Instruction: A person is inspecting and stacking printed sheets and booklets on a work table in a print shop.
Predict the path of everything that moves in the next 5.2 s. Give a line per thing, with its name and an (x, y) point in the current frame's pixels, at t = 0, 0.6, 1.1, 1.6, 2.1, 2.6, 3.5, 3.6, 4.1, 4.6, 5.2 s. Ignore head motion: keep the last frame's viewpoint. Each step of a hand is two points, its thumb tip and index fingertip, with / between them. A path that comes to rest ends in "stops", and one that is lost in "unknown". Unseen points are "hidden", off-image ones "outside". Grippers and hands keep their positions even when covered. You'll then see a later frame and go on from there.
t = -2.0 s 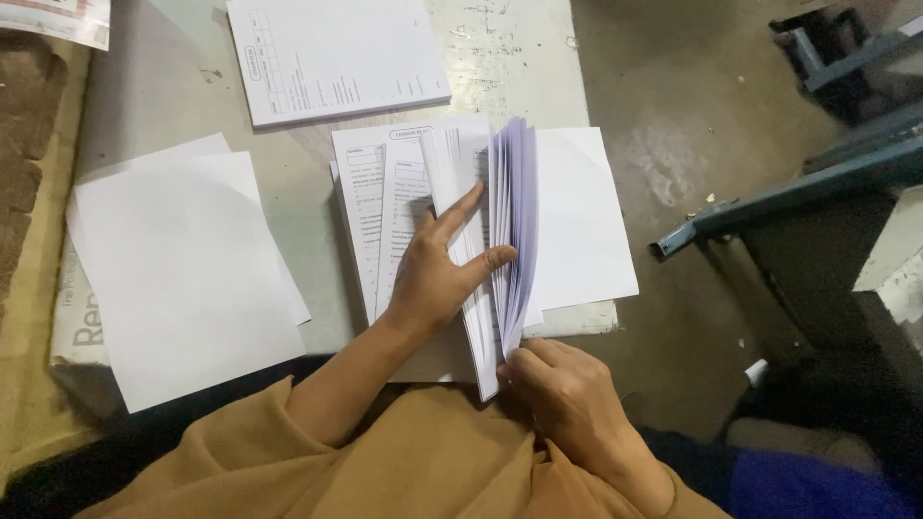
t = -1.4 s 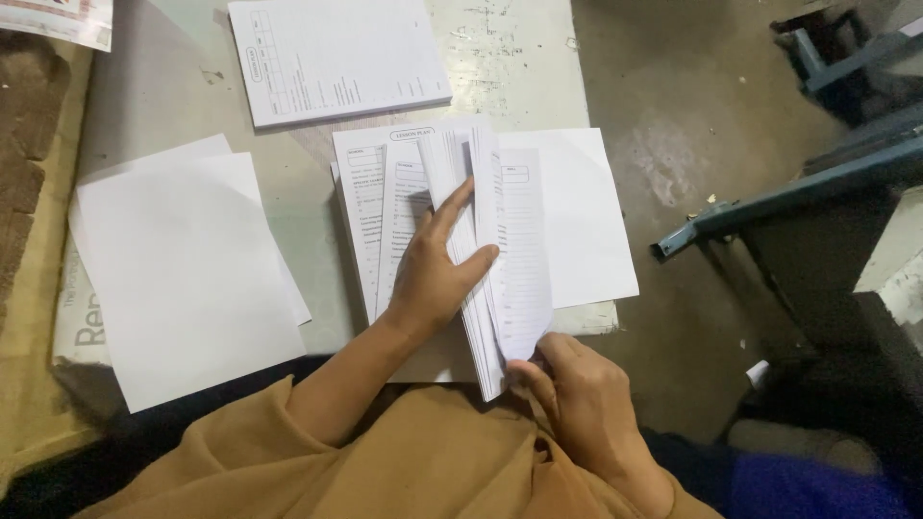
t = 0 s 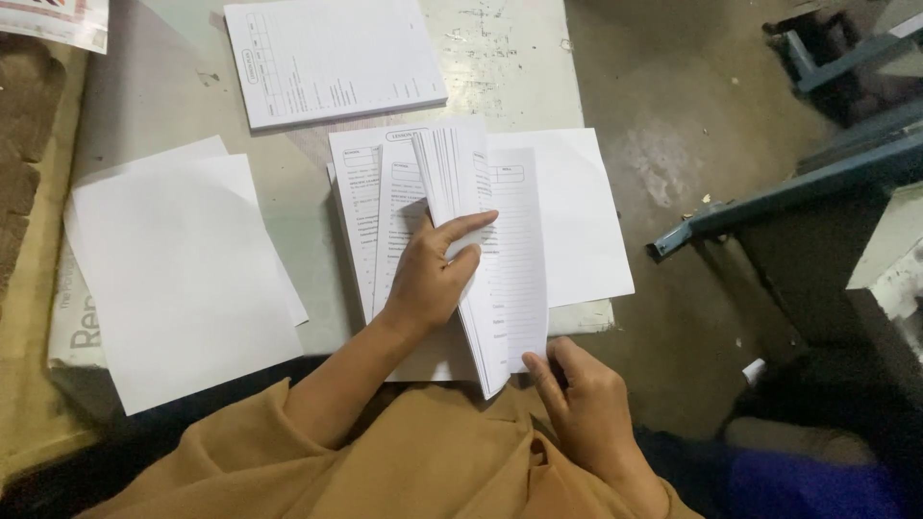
left hand: (471, 247)/(492, 213) (483, 247)/(491, 210) (514, 261)/(483, 205) (510, 258)/(482, 205) (490, 250)/(469, 184) (495, 245)/(491, 207) (513, 262)/(486, 209) (512, 262)/(486, 210) (484, 255)/(472, 181) (507, 257)/(491, 217) (516, 267)/(489, 210)
right hand: (531, 360)/(551, 380) (509, 363)/(539, 386) (520, 372)/(521, 387) (517, 369)/(527, 388) (518, 362)/(537, 377) (513, 362)/(536, 391) (505, 373)/(529, 392) (506, 371)/(526, 390) (537, 354)/(557, 381) (513, 362)/(538, 386) (511, 364)/(536, 391)

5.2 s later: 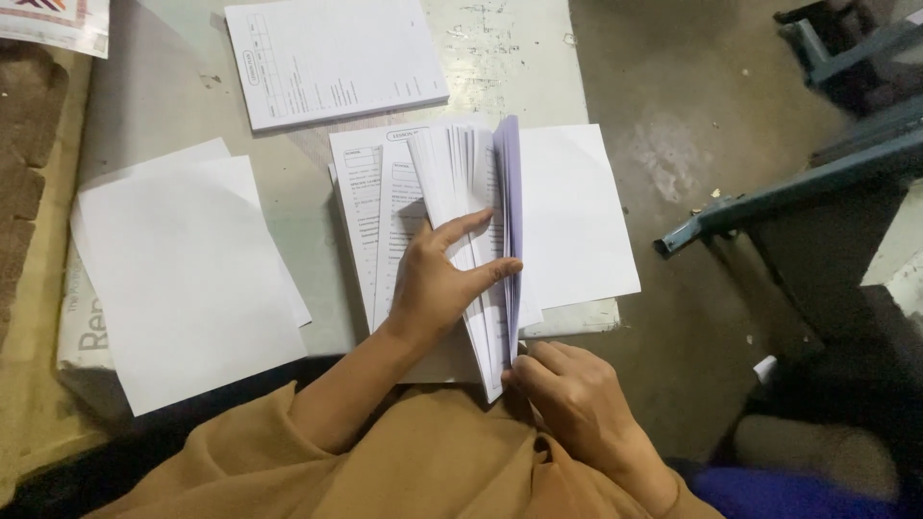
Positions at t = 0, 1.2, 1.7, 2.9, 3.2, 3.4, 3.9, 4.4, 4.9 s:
left hand: (517, 268)/(490, 210) (509, 258)/(493, 214) (516, 263)/(491, 212) (522, 270)/(491, 208) (516, 266)/(489, 209) (514, 264)/(488, 211) (512, 265)/(489, 211) (511, 262)/(488, 209) (483, 258)/(497, 208)
right hand: (512, 367)/(538, 394) (519, 369)/(535, 389) (521, 367)/(531, 392) (517, 371)/(523, 383) (520, 372)/(527, 390) (515, 372)/(525, 389) (524, 373)/(530, 397) (516, 375)/(523, 386) (529, 363)/(548, 365)

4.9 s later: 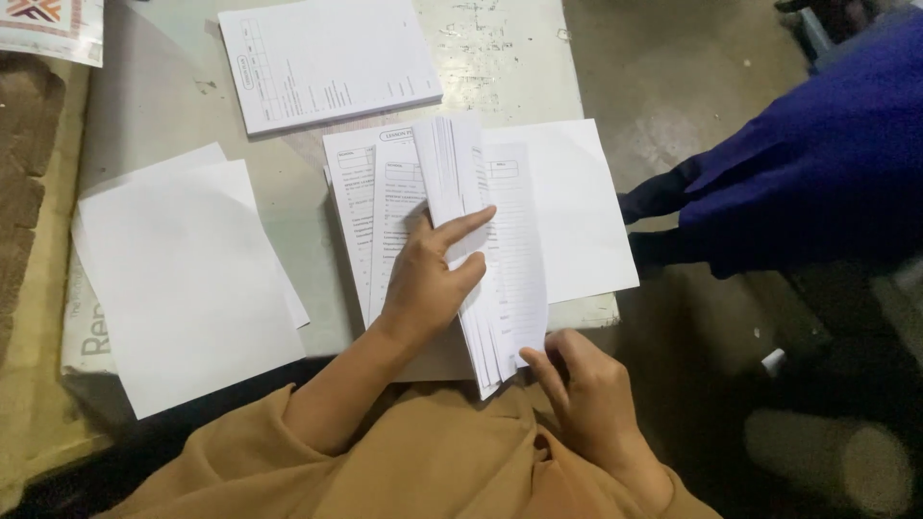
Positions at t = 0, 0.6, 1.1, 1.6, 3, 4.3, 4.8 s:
bundle of printed lesson plan sheets: (476, 245) (464, 244) (464, 244) (464, 244) (438, 238) (464, 223) (465, 224)
left hand: (476, 255)/(489, 204) (512, 267)/(482, 204) (494, 260)/(473, 197) (497, 259)/(470, 192) (405, 231)/(398, 182) (445, 222)/(447, 177) (443, 223)/(459, 180)
right hand: (525, 359)/(544, 361) (514, 367)/(525, 382) (517, 365)/(530, 385) (504, 372)/(518, 375) (515, 343)/(530, 309) (542, 302)/(543, 312) (520, 302)/(539, 318)

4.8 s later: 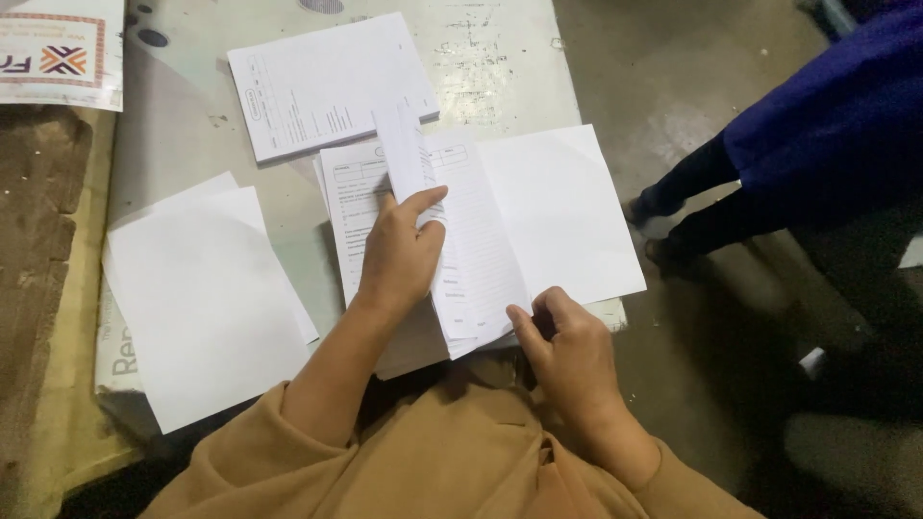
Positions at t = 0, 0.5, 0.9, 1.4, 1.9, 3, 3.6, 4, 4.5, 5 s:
bundle of printed lesson plan sheets: (453, 236) (449, 235) (447, 234) (444, 229) (433, 227) (425, 231) (424, 232) (426, 232) (437, 233) (422, 232)
left hand: (430, 237)/(445, 194) (436, 229)/(439, 184) (434, 226)/(436, 184) (433, 213)/(437, 185) (465, 212)/(421, 183) (459, 221)/(424, 185) (452, 221)/(420, 184) (449, 219)/(422, 190) (417, 224)/(395, 190) (464, 222)/(431, 210)
right hand: (512, 310)/(533, 325) (508, 311)/(527, 320) (502, 320)/(520, 323) (489, 330)/(501, 337) (493, 333)/(503, 355) (484, 336)/(493, 342) (486, 336)/(496, 341) (490, 334)/(500, 346) (504, 318)/(528, 327) (489, 333)/(502, 354)

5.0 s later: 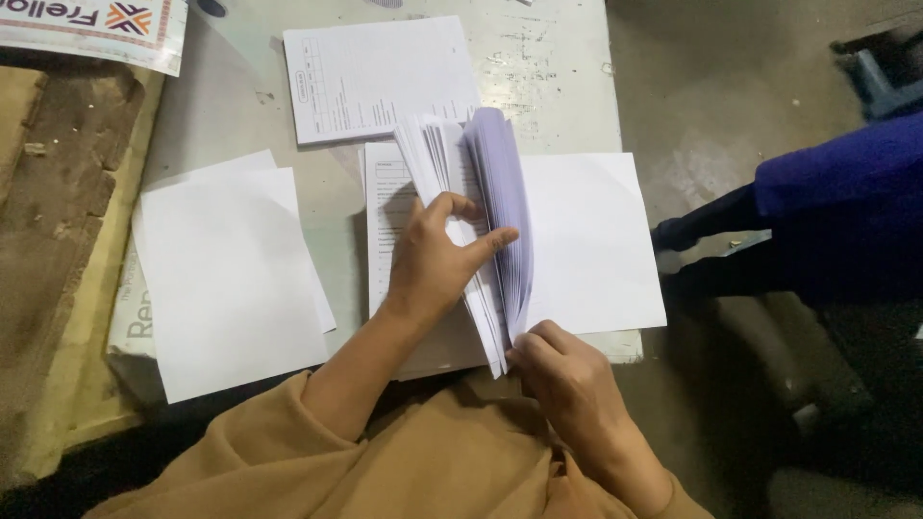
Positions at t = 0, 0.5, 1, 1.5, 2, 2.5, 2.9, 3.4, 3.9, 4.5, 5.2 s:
left hand: (511, 235)/(477, 219) (506, 234)/(474, 221) (492, 231)/(469, 223) (474, 228)/(480, 205) (510, 240)/(476, 205) (506, 236)/(475, 207) (469, 234)/(460, 169) (506, 243)/(468, 190) (503, 239)/(467, 190) (466, 234)/(462, 165) (504, 241)/(471, 204)
right hand: (521, 350)/(533, 373) (519, 349)/(534, 372) (521, 348)/(535, 361) (517, 348)/(538, 367) (520, 356)/(525, 368) (516, 351)/(530, 369) (533, 340)/(555, 354) (510, 368)/(521, 372) (522, 360)/(518, 366) (535, 338)/(561, 357) (483, 389)/(521, 378)

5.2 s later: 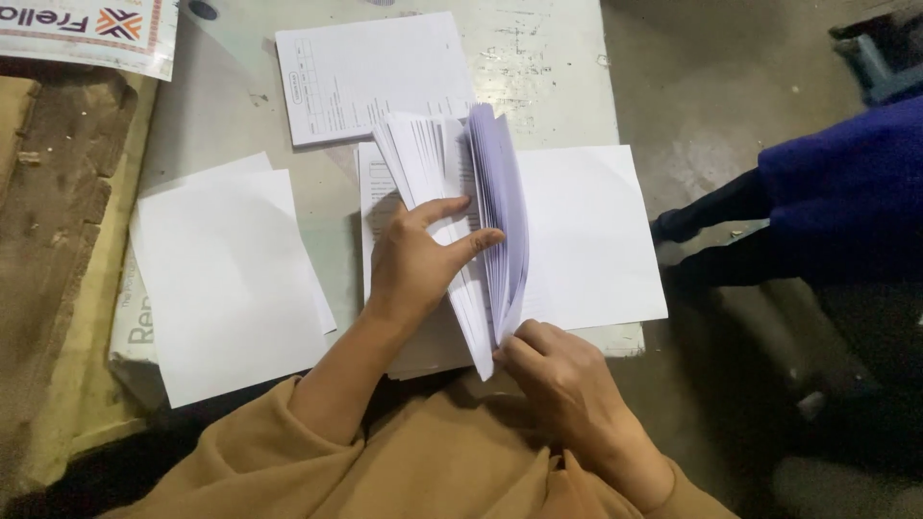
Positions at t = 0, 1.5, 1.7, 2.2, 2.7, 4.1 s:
left hand: (502, 237)/(468, 201) (466, 244)/(504, 201) (465, 240)/(492, 212) (507, 238)/(456, 164) (508, 243)/(442, 158) (504, 236)/(473, 239)
right hand: (483, 385)/(521, 374) (547, 336)/(555, 337) (543, 331)/(559, 362) (513, 354)/(520, 366) (504, 377)/(519, 376) (516, 348)/(536, 369)

